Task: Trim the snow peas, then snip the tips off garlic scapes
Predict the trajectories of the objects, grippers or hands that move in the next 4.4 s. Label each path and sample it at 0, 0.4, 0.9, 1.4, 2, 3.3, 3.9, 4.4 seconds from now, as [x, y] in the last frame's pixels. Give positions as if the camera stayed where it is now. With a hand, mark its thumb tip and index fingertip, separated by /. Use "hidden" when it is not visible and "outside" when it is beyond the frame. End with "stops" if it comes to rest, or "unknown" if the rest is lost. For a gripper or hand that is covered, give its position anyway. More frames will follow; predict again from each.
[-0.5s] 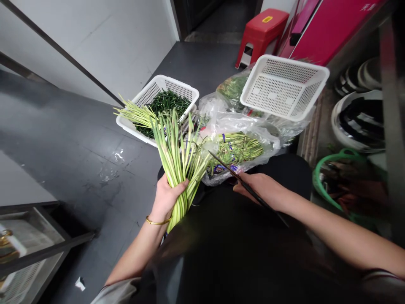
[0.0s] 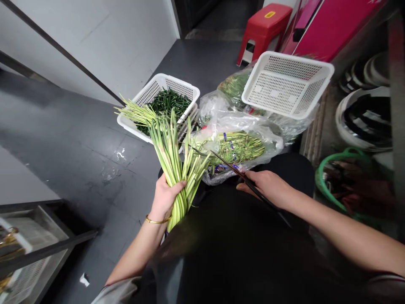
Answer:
bunch of green garlic scapes: [178, 165] [181, 165] [185, 165] [188, 162] [193, 158] [185, 157] [187, 156] [189, 158]
large dark scissors: [243, 177] [229, 179] [241, 178] [239, 182] [243, 176] [231, 176] [239, 172] [248, 160]
left hand: [187, 181]/[181, 175] [192, 182]/[185, 172] [195, 181]/[188, 170] [198, 180]/[189, 169] [201, 176]/[193, 167] [194, 172]/[186, 167] [195, 173]/[188, 169] [197, 175]/[191, 169]
right hand: [236, 184]/[245, 185] [222, 190]/[234, 184] [235, 188]/[247, 182] [231, 189]/[240, 187] [238, 183]/[247, 183] [226, 184]/[235, 186] [235, 179]/[243, 183] [238, 164]/[248, 167]

